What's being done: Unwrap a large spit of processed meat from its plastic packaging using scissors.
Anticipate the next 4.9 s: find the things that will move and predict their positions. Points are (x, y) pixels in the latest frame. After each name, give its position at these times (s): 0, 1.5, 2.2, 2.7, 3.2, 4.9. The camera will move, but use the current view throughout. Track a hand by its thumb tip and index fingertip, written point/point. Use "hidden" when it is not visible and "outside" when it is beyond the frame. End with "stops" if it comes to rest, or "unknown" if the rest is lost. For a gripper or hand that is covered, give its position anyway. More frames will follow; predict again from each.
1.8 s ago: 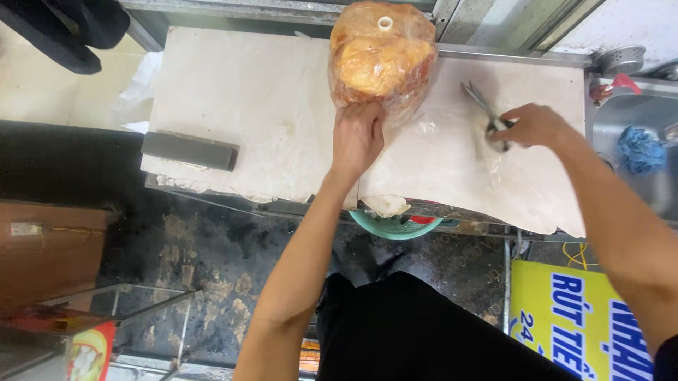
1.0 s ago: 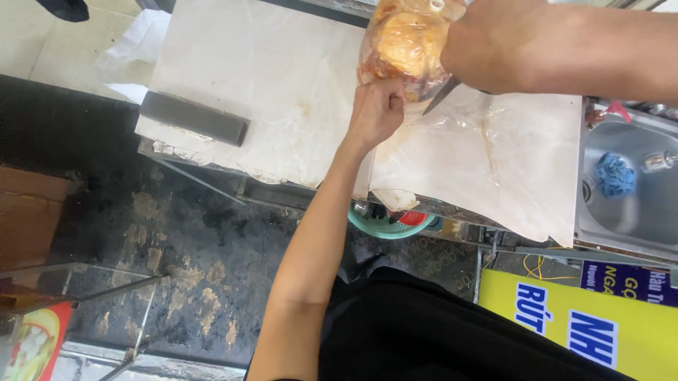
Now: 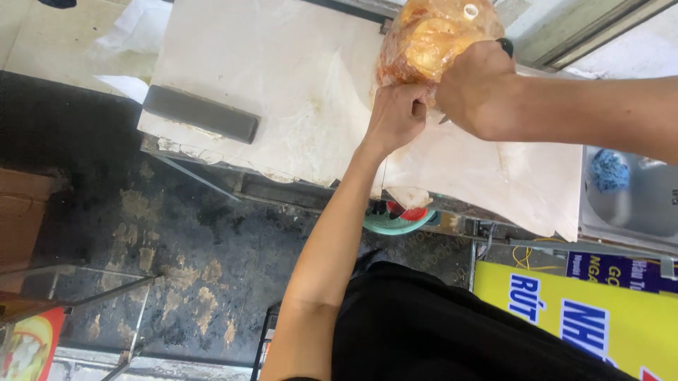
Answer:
black-handled scissors: (471, 85) (503, 131) (542, 136) (542, 136) (542, 136) hidden
large spit of meat: (434, 44) (434, 44) (454, 56) (427, 40) (429, 28) (454, 58)
clear plastic wrap: (422, 76) (428, 88) (444, 103) (427, 101) (434, 106) (423, 121)
left hand: (415, 100)/(420, 102) (408, 104)/(412, 106) (510, 57)/(516, 7) (501, 12)/(474, 4) outside (414, 122)/(420, 127)
right hand: (486, 112)/(479, 104) (518, 149)/(529, 135) (441, 133)/(427, 128) (421, 112)/(406, 132) (445, 129)/(435, 149) unknown

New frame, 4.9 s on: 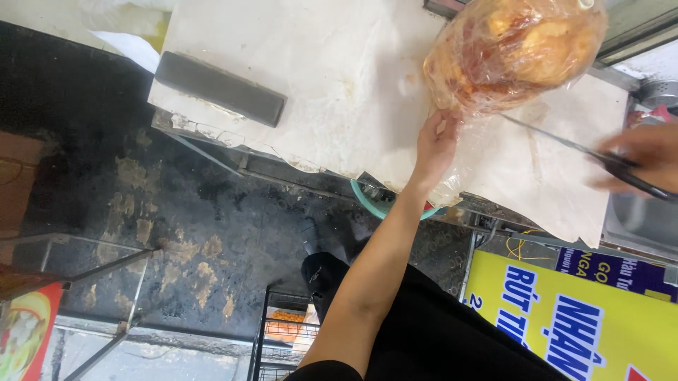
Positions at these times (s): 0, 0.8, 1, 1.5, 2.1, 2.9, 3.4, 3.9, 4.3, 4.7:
black-handled scissors: hidden (510, 117) (506, 115) (468, 112) (449, 112) (570, 151) (582, 159) (582, 159) (582, 159) (573, 159)
large spit of meat: (514, 51) (514, 51) (514, 51) (514, 51) (514, 51) (514, 51) (561, 30) (522, 25) (547, 19) (549, 35)
clear plastic wrap: (466, 114) (468, 119) (469, 120) (460, 107) (456, 111) (528, 112) (533, 119) (552, 103) (565, 104) (584, 112)
left hand: (456, 115)/(460, 121) (463, 123)/(466, 120) (464, 125)/(466, 122) (467, 137)/(473, 135) (462, 140)/(462, 133) (448, 114)/(455, 102) (605, 81)/(646, 26) (584, 18)/outside (575, 51)/outside (561, 81)/(627, 2)

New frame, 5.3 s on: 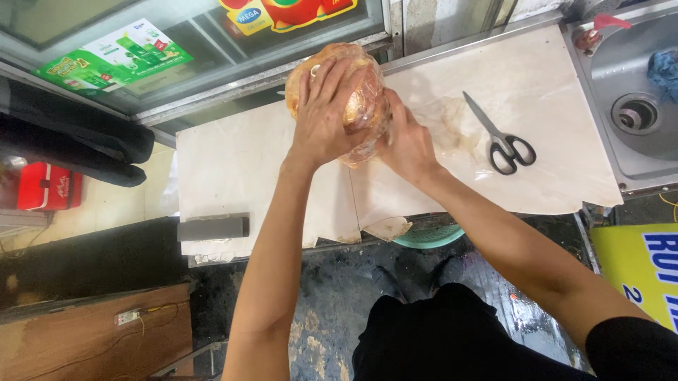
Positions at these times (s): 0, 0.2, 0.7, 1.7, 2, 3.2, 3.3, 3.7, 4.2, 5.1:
clear plastic wrap: (387, 127) (387, 127) (389, 126) (392, 123) (399, 127) (378, 129) (377, 130) (370, 116) (378, 107) (354, 145)
left hand: (366, 128)/(361, 70) (366, 128)/(362, 72) (367, 105)/(362, 72) (371, 117)/(362, 69) (370, 110)/(348, 62) (368, 100)/(288, 73) (370, 101)/(289, 73) (368, 101)/(292, 75) (368, 102)/(298, 72) (323, 119)/(277, 72)
right hand: (376, 136)/(388, 89) (388, 126)/(391, 95) (388, 125)/(392, 106) (396, 109)/(400, 112) (423, 109)/(419, 105) (348, 79)/(328, 63) (353, 78)/(332, 65) (345, 69)/(337, 58) (338, 45)/(340, 45) (351, 47)/(361, 65)

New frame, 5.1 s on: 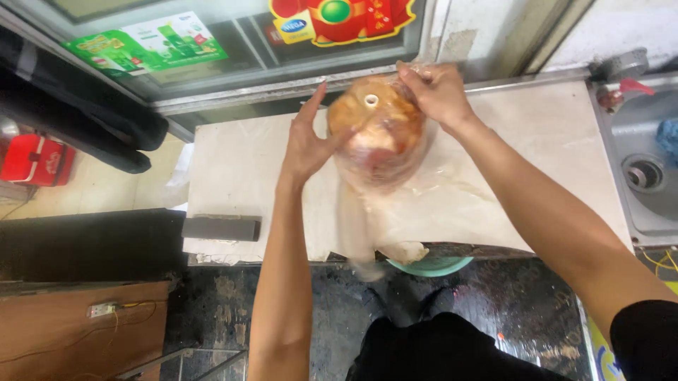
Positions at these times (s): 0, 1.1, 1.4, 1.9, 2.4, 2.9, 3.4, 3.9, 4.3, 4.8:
large spit of meat: (377, 129) (386, 135) (392, 134) (399, 125) (392, 128) (386, 129) (388, 132) (389, 134) (392, 128) (391, 126)
clear plastic wrap: (387, 164) (421, 149) (423, 149) (422, 148) (426, 148) (422, 156) (430, 165) (428, 155) (426, 160) (432, 175)
left hand: (363, 135)/(325, 83) (393, 165)/(390, 99) (431, 143)/(398, 85) (410, 159)/(410, 101) (400, 172)/(407, 106) (401, 167)/(402, 105) (405, 172)/(406, 105) (404, 174)/(406, 108) (418, 164)/(410, 106) (440, 111)/(412, 83)
right hand: (399, 70)/(403, 89) (420, 72)/(418, 69) (394, 84)/(414, 105) (424, 91)/(423, 106) (431, 87)/(435, 118) (439, 104)/(438, 122) (461, 126)/(462, 103) (432, 117)/(424, 112) (416, 104)/(413, 117) (462, 168)/(470, 189)

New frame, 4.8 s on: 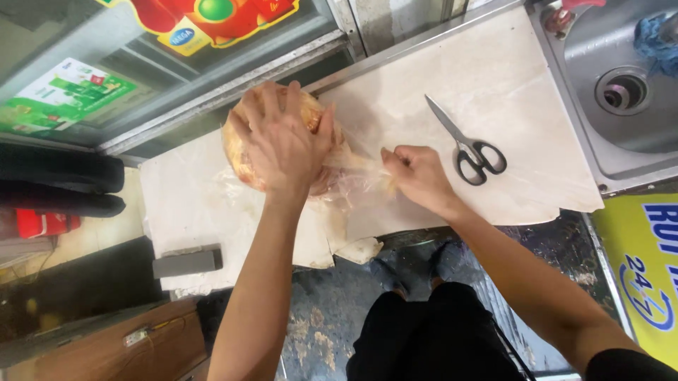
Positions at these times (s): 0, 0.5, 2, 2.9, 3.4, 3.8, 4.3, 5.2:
large spit of meat: (282, 140) (282, 139) (287, 140) (285, 137) (277, 133) (285, 125) (301, 117) (301, 117)
clear plastic wrap: (355, 171) (342, 185) (394, 154) (362, 179) (365, 179) (324, 188) (267, 228) (230, 203)
left hand: (331, 108)/(292, 83) (324, 106)/(278, 85) (332, 144)/(313, 107) (310, 119)/(284, 85) (287, 100)/(263, 74) (298, 85)/(274, 75) (210, 152)/(197, 126) (240, 189)/(255, 178)
right hand: (385, 156)/(400, 176) (364, 161)/(378, 149) (448, 36)/(456, 60) (385, 137)/(397, 124) (403, 174)/(410, 174) (335, 180)/(343, 176) (293, 231)/(312, 233) (166, 161)/(199, 156)

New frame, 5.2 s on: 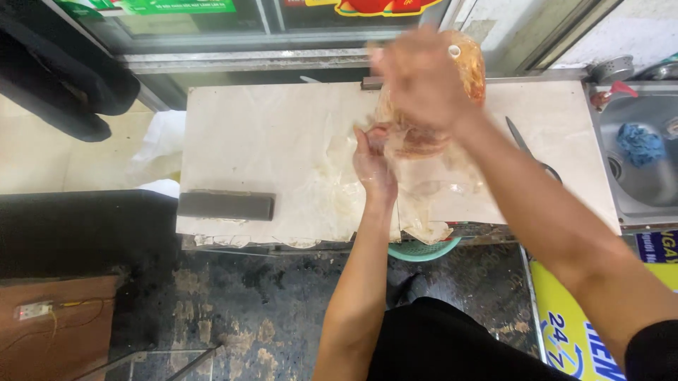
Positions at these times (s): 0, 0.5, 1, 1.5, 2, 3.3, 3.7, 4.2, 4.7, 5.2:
black-handled scissors: (528, 155) (528, 155) (536, 155) (563, 148) (580, 167) (476, 173) (447, 165) (430, 163) (416, 158) (527, 150)
clear plastic wrap: (383, 132) (389, 142) (403, 144) (402, 143) (406, 146) (398, 153) (393, 152) (382, 142) (383, 140) (387, 138)
left hand: (357, 133)/(376, 128) (347, 144)/(375, 152) (354, 148)/(384, 158) (356, 148)/(384, 155) (358, 146)/(387, 154) (371, 158)/(404, 168) (382, 159)/(406, 177) (364, 147)/(379, 145) (380, 153)/(382, 134) (384, 144)/(375, 126)
right hand: (376, 60)/(388, 73) (533, 63)/(531, 64) (538, 183)/(550, 154) (551, 153)/(569, 147) (574, 144)/(585, 170) (480, 185)/(467, 187) (444, 182)/(440, 169) (419, 174)/(419, 167) (398, 159)/(404, 161) (524, 161)/(539, 155)

